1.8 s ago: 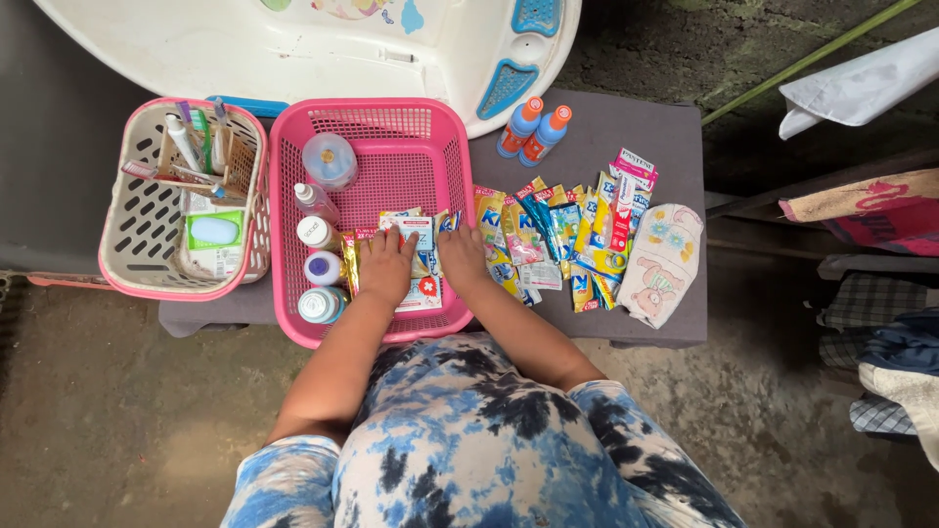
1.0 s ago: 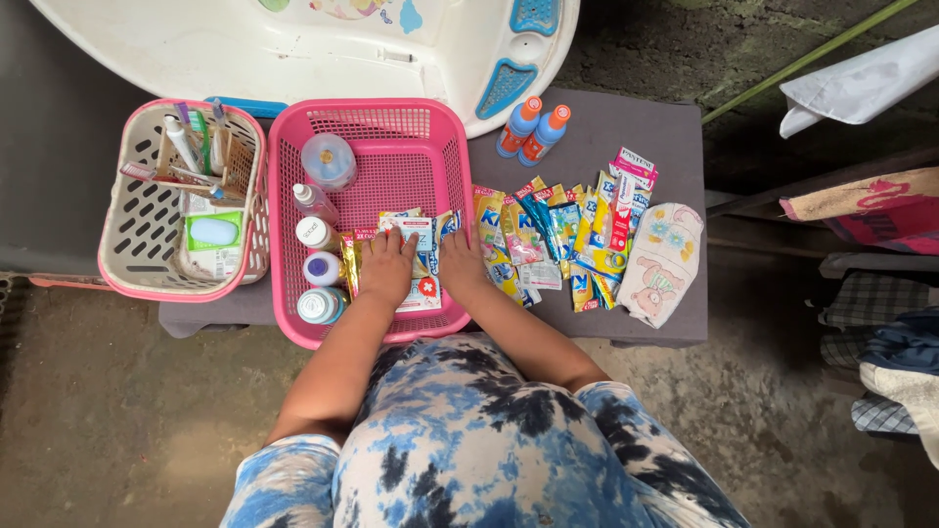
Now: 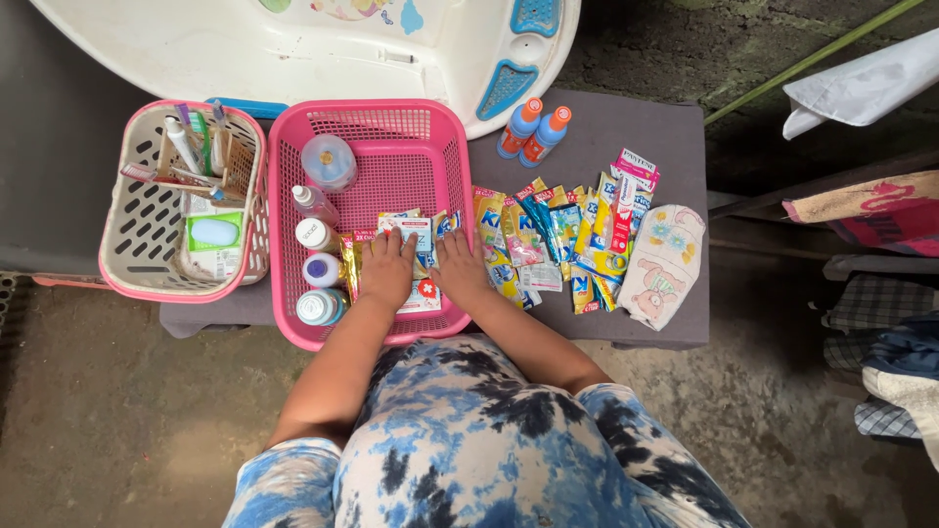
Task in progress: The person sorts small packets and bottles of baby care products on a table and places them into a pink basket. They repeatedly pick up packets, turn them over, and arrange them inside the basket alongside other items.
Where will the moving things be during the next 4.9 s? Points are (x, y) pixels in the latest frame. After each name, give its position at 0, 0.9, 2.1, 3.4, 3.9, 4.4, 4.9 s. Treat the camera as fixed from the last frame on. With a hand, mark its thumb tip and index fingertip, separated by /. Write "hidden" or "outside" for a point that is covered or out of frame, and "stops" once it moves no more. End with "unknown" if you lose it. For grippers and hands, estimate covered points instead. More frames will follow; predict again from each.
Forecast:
red and white toothpaste box: (624, 216) (624, 216) (624, 216) (624, 216) (625, 208) (620, 205) (588, 211)
left hand: (404, 262)/(415, 236) (423, 257)/(420, 231) (512, 246)/(503, 217) (591, 250)/(587, 225) (596, 250)/(591, 227) (593, 248)/(589, 227) (588, 246)/(582, 225)
right hand: (427, 268)/(438, 240) (435, 262)/(434, 237) (536, 242)/(538, 219) (625, 232)/(634, 217) (624, 229)/(634, 212) (623, 228)/(631, 211) (594, 231)/(600, 212)

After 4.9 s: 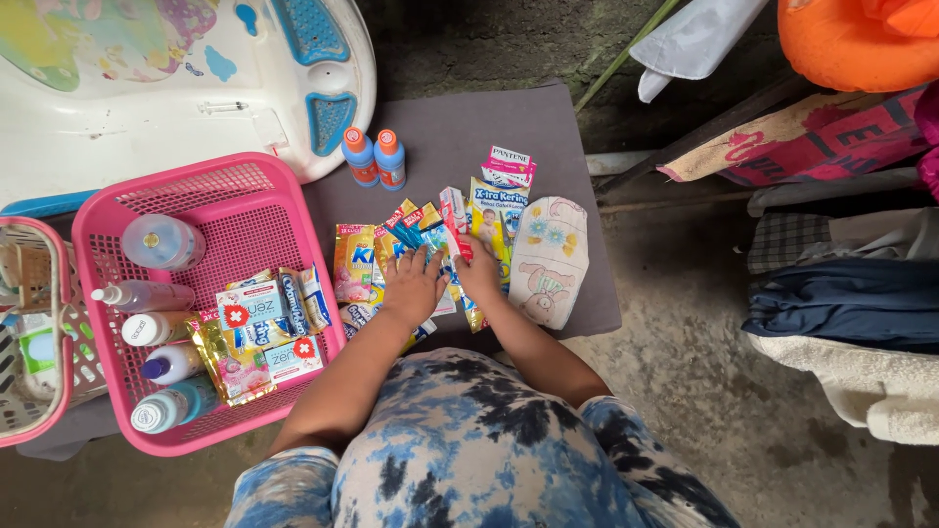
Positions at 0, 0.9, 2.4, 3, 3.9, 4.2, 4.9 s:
red and white toothpaste box: (456, 230) (435, 236) stops
left hand: (447, 274)/(441, 252) (437, 276)/(432, 255) (439, 277)/(437, 259) (438, 278)/(436, 260) (418, 290)/(418, 269) (412, 299)/(409, 273) (418, 293)/(414, 270)
right hand: (456, 255)/(458, 233) (434, 276)/(434, 250) (493, 251)/(489, 231) (481, 253)/(482, 238) (432, 253)/(441, 238) (424, 259)/(416, 253) (424, 264)/(414, 254)

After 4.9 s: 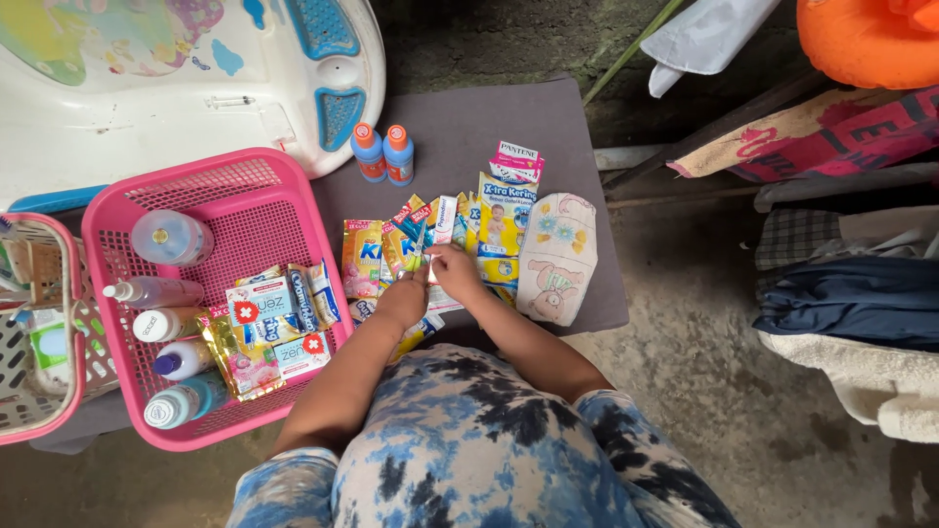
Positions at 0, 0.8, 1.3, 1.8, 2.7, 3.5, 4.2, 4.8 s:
yellow MamyPoko diaper packet: (502, 227) (498, 227) (497, 226) (492, 222) (474, 234) (452, 248) (439, 269) (401, 283)
left hand: (427, 289)/(423, 266) (437, 281)/(435, 258) (435, 281)/(433, 258) (440, 273)/(438, 252) (451, 246)/(441, 240) (430, 267)/(428, 250) (402, 289)/(412, 266) (352, 300)/(367, 281)
right hand: (433, 261)/(422, 250) (491, 262)/(486, 227) (497, 252)/(489, 237) (486, 242)/(490, 230) (456, 267)/(458, 258) (475, 230)/(476, 218) (463, 228)/(469, 209) (429, 225)/(429, 222)

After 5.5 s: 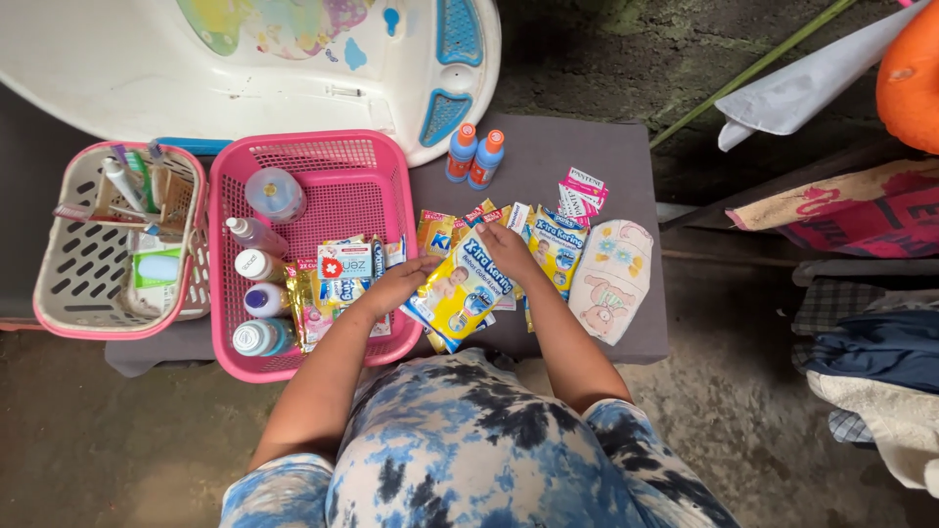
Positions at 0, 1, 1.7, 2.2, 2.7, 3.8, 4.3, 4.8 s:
yellow MamyPoko diaper packet: (461, 287) (420, 294) (404, 287) (394, 271) (393, 268) (404, 243) (413, 257) (415, 269)
left hand: (429, 279)/(443, 260) (423, 259)/(418, 262) (389, 253)/(389, 257) (371, 241)/(377, 249) (370, 238)/(372, 243) (383, 241)/(375, 239) (394, 272)/(388, 251) (398, 288)/(398, 261)
right hand: (479, 228)/(470, 239) (424, 233)/(429, 252) (445, 223)/(450, 248) (429, 241)/(425, 245) (413, 263)/(415, 256) (420, 243)/(423, 230) (421, 272)/(431, 248) (427, 287)/(426, 258)

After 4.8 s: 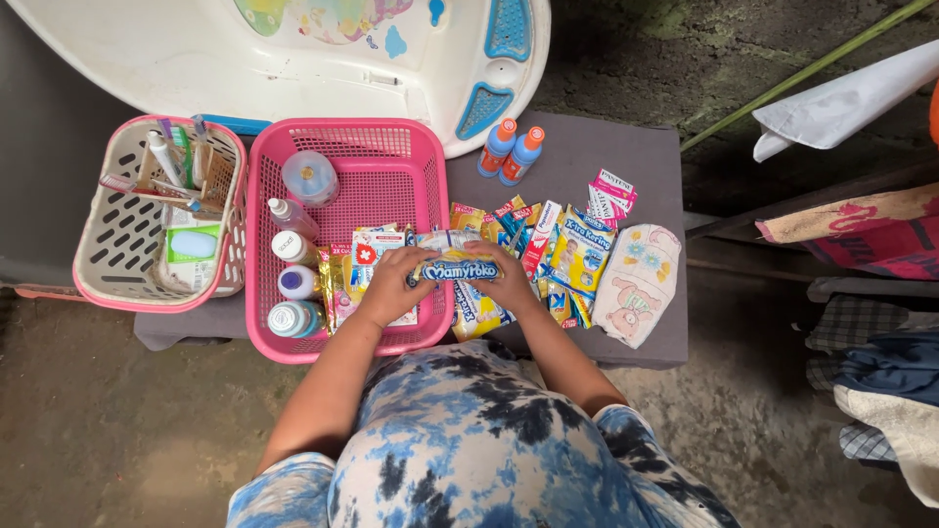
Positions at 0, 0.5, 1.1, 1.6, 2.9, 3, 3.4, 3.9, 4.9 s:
left hand: (437, 279)/(439, 252) (440, 279)/(441, 262) (439, 264)/(434, 270) (438, 254)/(433, 266) (431, 241)/(434, 265) (432, 241)/(433, 264) (431, 243)/(434, 263) (428, 244)/(433, 266) (427, 244)/(415, 234)
right hand: (465, 280)/(468, 251) (464, 280)/(466, 261) (470, 263)/(466, 269) (474, 245)/(469, 249) (479, 231)/(472, 245) stops

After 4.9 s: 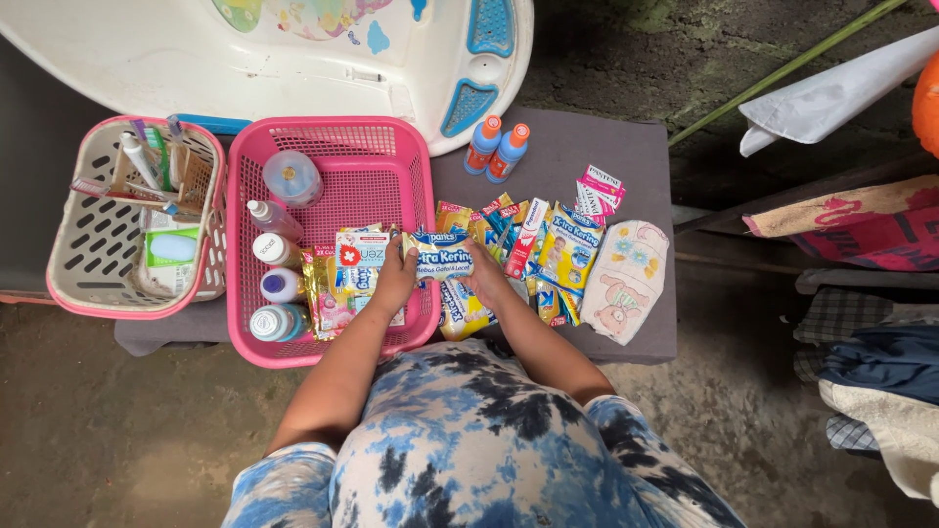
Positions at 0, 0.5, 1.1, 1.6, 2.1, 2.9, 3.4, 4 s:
yellow MamyPoko diaper packet: (442, 255) (448, 256) (445, 258) (443, 259) (442, 260) (444, 265) (445, 272) (451, 273)
left hand: (414, 247)/(402, 237) (423, 254)/(412, 230) (424, 256)/(410, 226) (426, 255)/(415, 220) (412, 251)/(408, 218) (417, 265)/(422, 229) (450, 270)/(436, 244) (457, 262)/(446, 250)
right hand: (464, 237)/(455, 242) (476, 233)/(463, 232) (471, 239)/(463, 223) (467, 241)/(464, 223) (465, 242)/(465, 224) (470, 231)/(470, 224) (462, 237)/(464, 232) (460, 238)/(459, 230)

